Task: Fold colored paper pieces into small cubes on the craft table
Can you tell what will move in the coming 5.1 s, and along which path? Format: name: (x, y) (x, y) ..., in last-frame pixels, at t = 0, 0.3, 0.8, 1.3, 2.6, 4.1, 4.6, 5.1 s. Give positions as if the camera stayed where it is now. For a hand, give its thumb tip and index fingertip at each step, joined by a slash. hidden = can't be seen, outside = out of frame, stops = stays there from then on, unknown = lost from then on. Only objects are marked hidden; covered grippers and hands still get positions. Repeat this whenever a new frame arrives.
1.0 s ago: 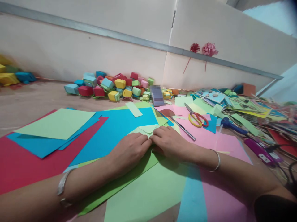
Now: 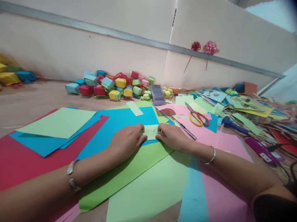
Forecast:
light green folded paper box: (151, 132) (151, 131) (150, 133) (152, 130) (149, 135) (147, 133) (145, 133) (144, 135)
left hand: (143, 135)/(141, 132) (144, 135)/(140, 132) (136, 137)/(127, 134) (145, 137)/(147, 136) (150, 138)/(145, 139) (143, 136)/(137, 141) (142, 137)/(133, 140) (132, 144)/(120, 143)
right hand: (157, 135)/(159, 133) (155, 140)/(156, 143) (169, 148)/(169, 154) (162, 147)/(161, 151) (155, 136)/(157, 139) (154, 132)/(152, 129) (149, 139)/(151, 141) (161, 137)/(164, 143)

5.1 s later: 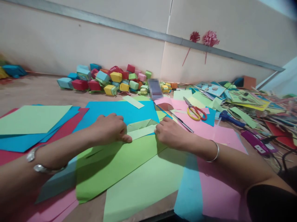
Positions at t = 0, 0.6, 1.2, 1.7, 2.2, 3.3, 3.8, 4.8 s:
light green folded paper box: (141, 129) (140, 133) (145, 137) (145, 136) (146, 134) (137, 127) (144, 133) (147, 144)
left hand: (130, 138)/(117, 138) (134, 124)/(135, 127) (143, 131)/(142, 132) (143, 131)/(141, 133) (143, 131)/(141, 134) (146, 132)/(145, 122) (145, 132)/(147, 124) (146, 133)/(146, 136)
right hand: (158, 131)/(162, 137) (155, 129)/(155, 130) (151, 141)/(155, 141) (145, 144)/(152, 136) (147, 141)/(152, 138) (143, 141)/(143, 134) (150, 131)/(153, 126) (150, 134)/(150, 137)

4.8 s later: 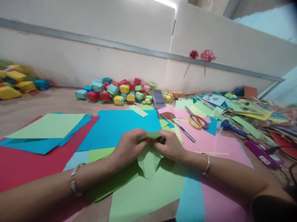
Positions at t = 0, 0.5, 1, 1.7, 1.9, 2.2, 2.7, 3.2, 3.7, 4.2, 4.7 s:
light green folded paper box: (150, 151) (153, 145) (150, 151) (157, 155) (157, 154) (154, 159) (153, 156) (148, 159) (146, 161) (150, 155) (154, 130)
left hand: (149, 140)/(150, 143) (151, 135)/(146, 132) (153, 137)/(152, 138) (156, 139)/(151, 141) (156, 139)/(150, 141) (156, 140)/(152, 140) (154, 142)/(153, 143) (149, 139)/(150, 134) (153, 131)/(157, 140) (156, 132)/(164, 152) (148, 124)/(157, 135)
right hand: (153, 141)/(154, 144) (158, 133)/(156, 135) (153, 139)/(154, 140) (155, 136)/(151, 140) (156, 136)/(155, 139) (157, 141)/(159, 142) (158, 144)/(159, 147) (149, 143)/(152, 142) (154, 140)/(154, 146) (159, 143)/(157, 146) (162, 132)/(163, 134)

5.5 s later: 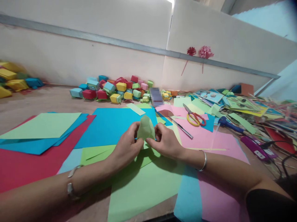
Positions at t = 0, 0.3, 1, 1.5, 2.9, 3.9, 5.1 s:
light green folded paper box: (146, 130) (145, 131) (150, 141) (151, 137) (155, 140) (154, 139) (153, 142)
left hand: (143, 139)/(146, 127) (147, 133)/(143, 131) (149, 141)/(154, 139) (153, 139)/(147, 130) (153, 136)/(149, 135) (152, 133)/(148, 136) (153, 132)/(151, 135)
right hand: (148, 139)/(157, 136) (153, 139)/(155, 136) (152, 142)/(152, 134) (154, 134)/(155, 137) (153, 133)/(151, 137) (156, 129)/(158, 135) (156, 134)/(159, 139)

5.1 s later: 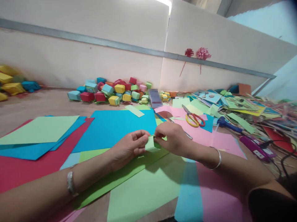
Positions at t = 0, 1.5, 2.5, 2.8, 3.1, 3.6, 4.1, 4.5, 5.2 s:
light green folded paper box: (153, 144) (153, 149) (154, 148) (163, 124) (140, 110) (138, 112) stops
blue paper square: (33, 150) (33, 150) (33, 150) (33, 150) (33, 150) (33, 150) (17, 150) (76, 122) (156, 125)
light green paper square: (40, 130) (40, 130) (40, 130) (40, 130) (40, 130) (40, 130) (40, 130) (60, 131) (86, 128)
left hand: (152, 134)/(150, 137) (154, 139)/(162, 140) (152, 132)/(161, 138) (149, 132)/(161, 146) (162, 180)/(161, 169) (163, 184)/(166, 168) (157, 178)/(159, 179) (161, 184)/(168, 169) (143, 126)/(134, 120)
right hand: (155, 136)/(158, 141) (155, 145)/(153, 148) (158, 144)/(158, 145) (166, 121)/(162, 124) (146, 108)/(145, 111) (106, 109)/(111, 110) (39, 154)/(51, 155) (93, 127)/(94, 130) (175, 114)/(180, 115)

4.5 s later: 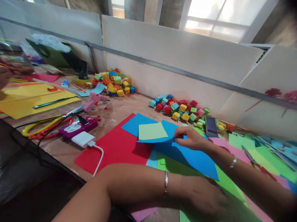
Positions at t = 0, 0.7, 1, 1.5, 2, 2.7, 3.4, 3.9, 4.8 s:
blue paper square: (168, 132) (225, 163) (243, 173) (232, 207) (202, 159) (217, 180) (217, 175) (216, 174) (223, 181)
light green paper square: (152, 131) (162, 134) stops
left hand: outside (215, 159)/(202, 147) (214, 149)/(204, 143) (227, 172)/(222, 183) (201, 153)/(186, 143) (218, 173)/(204, 156) (220, 186)/(216, 172) unknown
right hand: (176, 140)/(176, 142) (254, 164)/(258, 167) (274, 177)/(269, 175) (231, 172)/(229, 173) (235, 170)/(230, 165) (228, 185)/(221, 181) (232, 179)/(231, 177) (226, 172)/(227, 176) (229, 169)/(227, 169)

